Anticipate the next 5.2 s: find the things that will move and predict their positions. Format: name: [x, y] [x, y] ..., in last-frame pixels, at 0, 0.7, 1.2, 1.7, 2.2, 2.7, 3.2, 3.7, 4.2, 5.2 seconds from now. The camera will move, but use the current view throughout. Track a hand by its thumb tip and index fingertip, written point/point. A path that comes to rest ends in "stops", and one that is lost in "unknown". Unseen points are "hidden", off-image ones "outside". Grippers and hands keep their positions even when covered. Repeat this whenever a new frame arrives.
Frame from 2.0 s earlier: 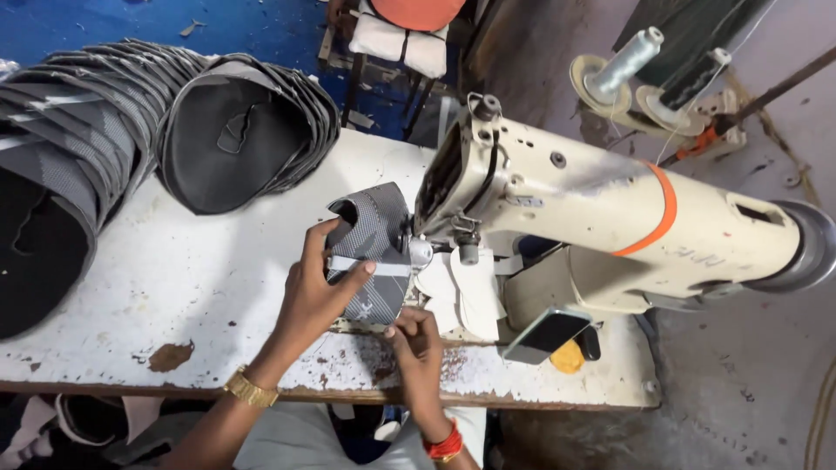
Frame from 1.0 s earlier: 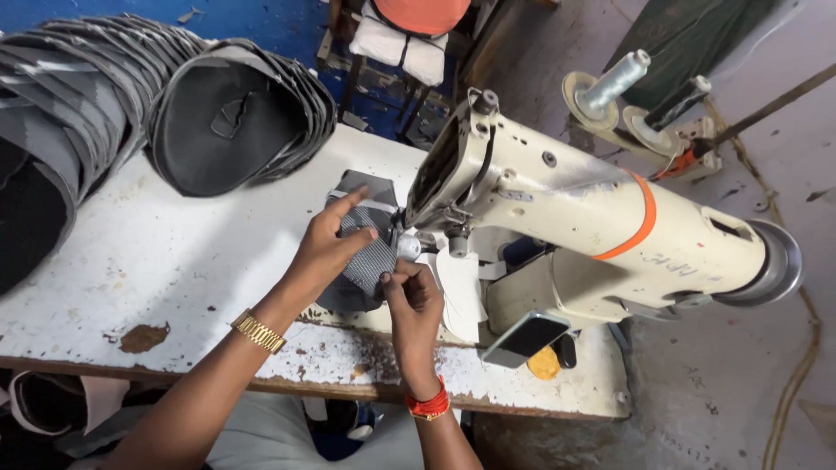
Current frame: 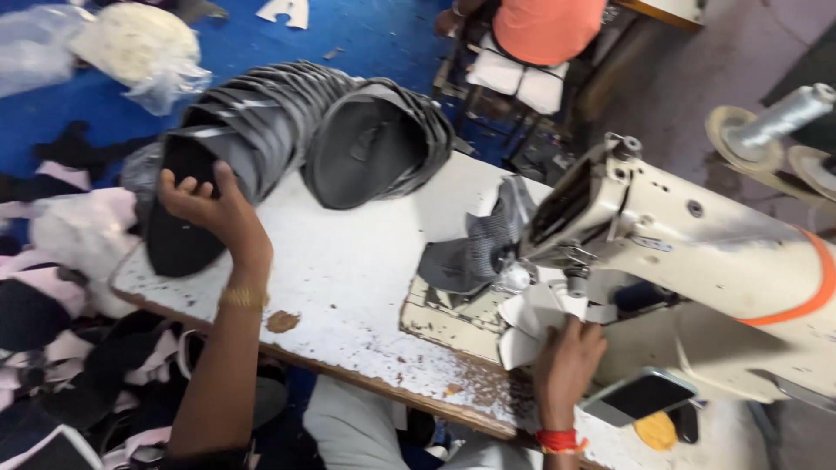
grey mesh shoe upper: [481, 248] [481, 248] [481, 248] [481, 248] [481, 248] [481, 248] [481, 248] hidden hidden [536, 140]
grey mesh shoe upper: [189, 202] [376, 320] [360, 316] [413, 310] [422, 309] [437, 319] [484, 307] [471, 281] [473, 264] [476, 272]
white heel stiffener piece: [555, 311] [365, 399] [393, 376] [456, 290] hidden hidden hidden hidden hidden hidden
left hand: [229, 167]/[177, 161] [324, 366]/[343, 365] [326, 322]/[344, 314] [398, 330]/[404, 304] [409, 321]/[413, 299] [436, 291]/[442, 287] [497, 282]/[490, 265] [496, 255]/[499, 234] [503, 243]/[498, 247] [491, 244]/[493, 244]
right hand: [552, 333]/[568, 321] [409, 410]/[395, 399] [407, 377]/[402, 373] [471, 307]/[478, 273] [431, 359]/[445, 301] [453, 371]/[468, 318] [512, 346]/[519, 305] [481, 321]/[510, 286] [563, 270]/[574, 257] [575, 257]/[591, 231]

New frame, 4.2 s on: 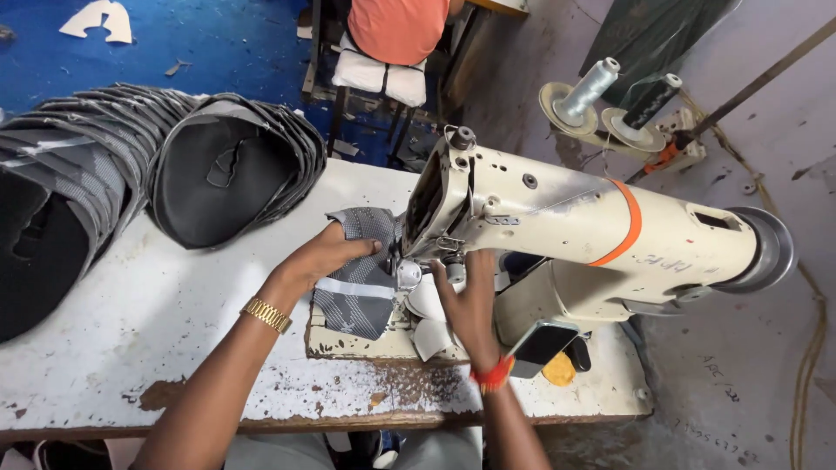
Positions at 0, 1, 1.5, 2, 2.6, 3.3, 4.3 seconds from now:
grey mesh shoe upper: [357, 274] [361, 280] [363, 300] [360, 302] [351, 283] [384, 251] [384, 251]
grey mesh shoe upper: [39, 251] [39, 251] [39, 251] [39, 251] [39, 251] [39, 251] [21, 265]
white heel stiffener piece: hidden hidden [470, 311] [470, 311] [470, 311] [476, 292] [469, 311]
left hand: [380, 247]/[379, 252] [365, 251]/[373, 250] [381, 331]/[354, 269] [377, 328]/[373, 276] [374, 261]/[364, 219] [356, 222]/[348, 192] [7, 201]/[12, 191]
right hand: [438, 261]/[445, 247] [453, 246]/[462, 220] [394, 357]/[397, 350] [386, 362]/[385, 353] [391, 297]/[389, 296] [459, 319]/[480, 308] [470, 340]/[473, 338]

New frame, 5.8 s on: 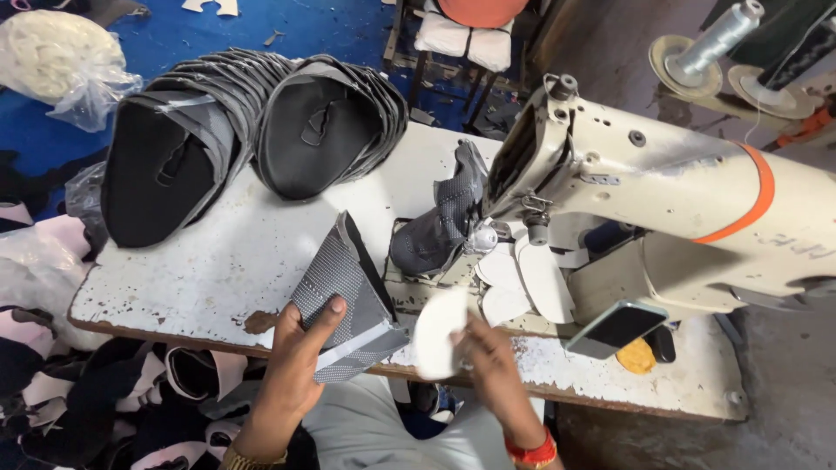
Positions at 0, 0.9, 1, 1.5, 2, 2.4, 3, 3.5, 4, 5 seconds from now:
grey mesh shoe upper: [443, 219] [443, 219] [443, 219] [443, 219] [443, 219] [461, 186] [482, 146] [496, 119] hidden hidden
grey mesh shoe upper: [342, 303] [377, 293] [378, 296] [401, 298] [460, 269] [439, 249] [439, 236] [437, 244] [445, 251] [430, 240]
left hand: [336, 303]/[341, 306] [373, 297]/[379, 292] [376, 297]/[383, 292] [394, 260]/[403, 252] [471, 244]/[461, 215] [461, 221]/[462, 197] [467, 209]/[467, 211] [460, 222]/[428, 234] [450, 261]/[414, 212] [453, 234]/[441, 190]
right hand: [456, 338]/[445, 315] [401, 341]/[404, 283] [400, 338]/[404, 284] [426, 340]/[432, 291] [491, 301]/[491, 264] [453, 285]/[474, 253] [500, 245]/[521, 216] [530, 215]/[552, 188] [464, 311]/[471, 300] [456, 278]/[464, 256]

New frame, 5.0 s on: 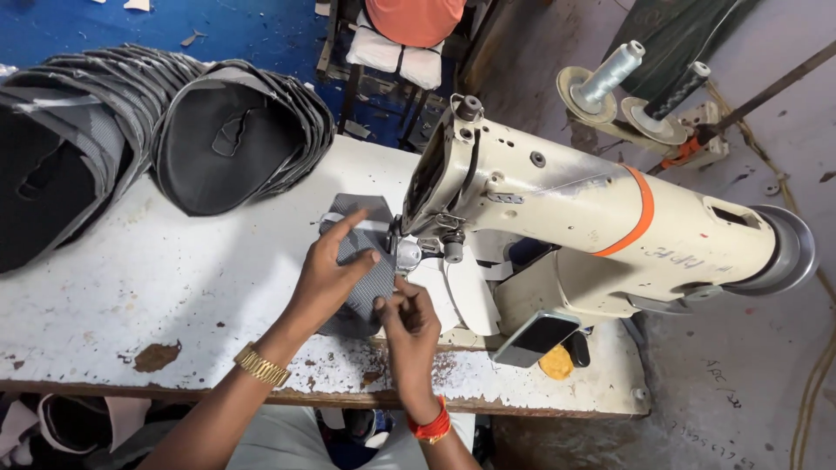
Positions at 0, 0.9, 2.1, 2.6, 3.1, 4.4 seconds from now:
grey mesh shoe upper: [357, 265] [368, 247] stops
grey mesh shoe upper: [47, 183] [47, 183] [45, 198] outside outside [277, 341]
white heel stiffener piece: hidden [461, 276] [460, 285] [457, 290] [442, 338] [362, 384]
left hand: [380, 260]/[369, 214] [315, 224]/[285, 189] [80, 136]/[71, 130] [30, 177]/outside [180, 323]/[190, 303] [270, 326]/[284, 310]
right hand: [383, 304]/[392, 281] [452, 295]/[476, 279] [446, 308]/[464, 294] [449, 311]/[468, 299] [445, 344]/[453, 328] [363, 395]/[353, 393]

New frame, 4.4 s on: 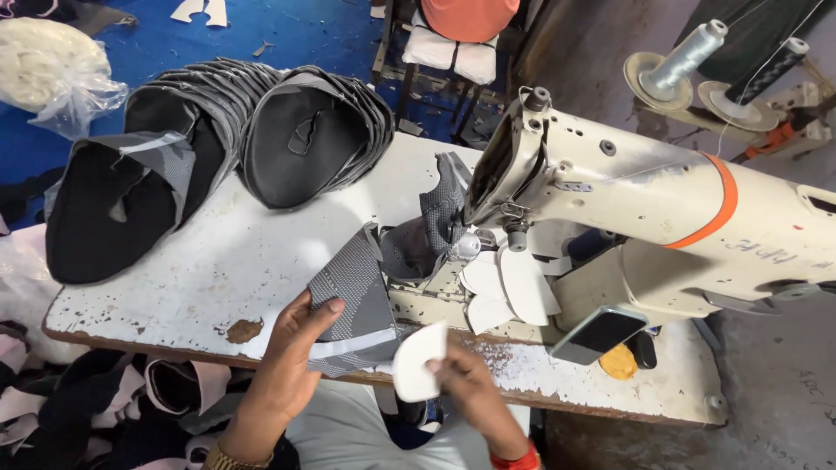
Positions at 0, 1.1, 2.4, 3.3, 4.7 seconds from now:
grey mesh shoe upper: [427, 230] [427, 230] hidden [487, 127] hidden
grey mesh shoe upper: [350, 307] [390, 300] [424, 248] [424, 253] [411, 241]
left hand: [336, 301]/[348, 289] [372, 298]/[382, 283] [438, 221]/[443, 213] [422, 247]/[410, 220] [428, 215]/[410, 177]
right hand: [421, 372]/[410, 370] [404, 343]/[413, 290] [451, 282]/[465, 254] [481, 286]/[480, 280] [442, 266]/[447, 260]

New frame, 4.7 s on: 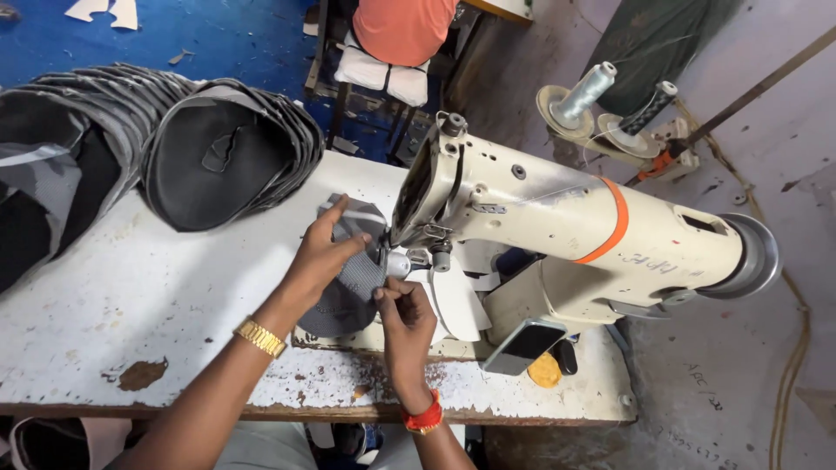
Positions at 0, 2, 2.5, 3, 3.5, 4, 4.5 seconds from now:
grey mesh shoe upper: [346, 268] [376, 245] stops
grey mesh shoe upper: [34, 215] hidden [275, 332] [293, 330] [303, 329] [359, 316] [382, 299]
white heel stiffener piece: hidden hidden [320, 387] [333, 297] hidden hidden hidden

